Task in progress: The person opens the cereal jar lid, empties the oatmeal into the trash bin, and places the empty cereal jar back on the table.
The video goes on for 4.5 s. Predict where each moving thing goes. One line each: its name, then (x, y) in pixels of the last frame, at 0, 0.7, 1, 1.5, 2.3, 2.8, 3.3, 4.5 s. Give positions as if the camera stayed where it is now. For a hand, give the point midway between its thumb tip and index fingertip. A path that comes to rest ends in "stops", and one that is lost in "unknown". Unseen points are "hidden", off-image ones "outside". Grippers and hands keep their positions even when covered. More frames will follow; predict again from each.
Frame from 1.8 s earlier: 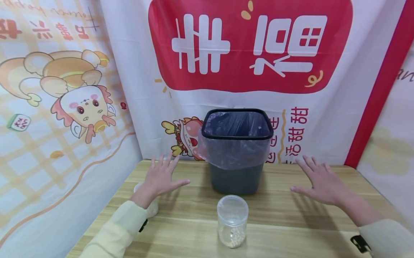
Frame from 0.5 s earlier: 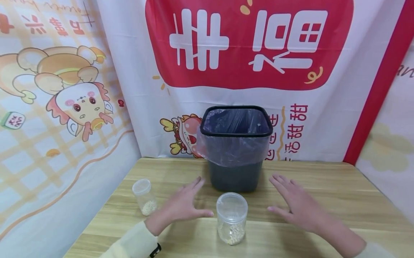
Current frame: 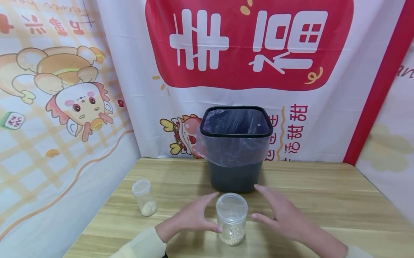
large clear plastic oatmeal jar: (232, 224) (232, 224) (232, 224) (234, 222) (233, 216) stops
round clear plastic jar lid: (232, 206) (232, 206) (232, 205) (236, 204) (243, 199) (246, 199) (246, 200) (244, 197)
left hand: (217, 209) (230, 219) (232, 220) (233, 217) stops
right hand: (250, 199) (235, 208) (233, 208) (235, 204) (238, 199) stops

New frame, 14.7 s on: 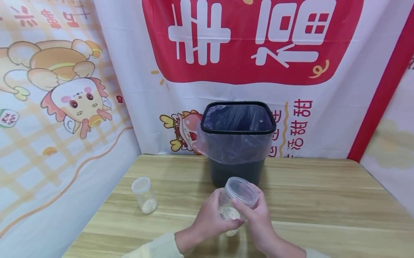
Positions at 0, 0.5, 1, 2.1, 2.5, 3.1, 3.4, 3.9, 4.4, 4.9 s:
round clear plastic jar lid: (242, 191) (240, 190) (241, 190) (246, 187) (256, 181) (269, 178) (280, 175) (294, 172) (303, 174) (308, 179)
right hand: (238, 191) (236, 192) (239, 191) (242, 186) (251, 181) (262, 178) (273, 174) (288, 169) (294, 174) (302, 180)

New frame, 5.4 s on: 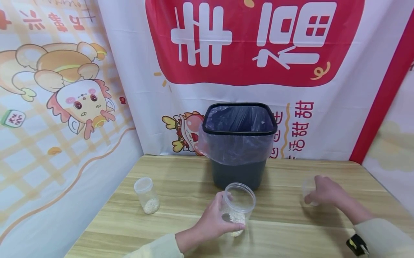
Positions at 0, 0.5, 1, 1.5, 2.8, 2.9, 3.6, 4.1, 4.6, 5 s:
round clear plastic jar lid: (309, 192) (310, 197) (310, 199) stops
left hand: (235, 210) (233, 209) (233, 210) (232, 212) (229, 215) (228, 215) (228, 205) (229, 206) (227, 204) (228, 203)
right hand: (308, 191) (305, 198) (304, 202) (305, 204) (302, 193) (301, 189) (279, 191) (260, 200) (252, 203) (245, 205)

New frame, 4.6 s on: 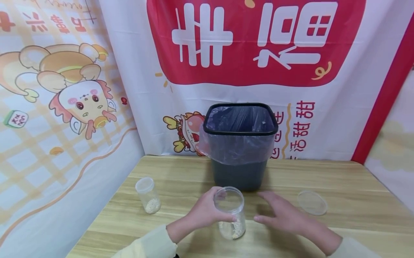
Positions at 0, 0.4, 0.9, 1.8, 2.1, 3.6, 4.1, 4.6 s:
large clear plastic oatmeal jar: (231, 213) (234, 211) (238, 210) (238, 207) (239, 207) (263, 196) (272, 191) (281, 181)
left hand: (228, 204) (229, 203) (230, 203) (232, 203) (232, 202) (224, 142) (223, 133) (220, 129)
right hand: (253, 203) (246, 206) (239, 210) (238, 213) (239, 213) (261, 200) (268, 194) (277, 183)

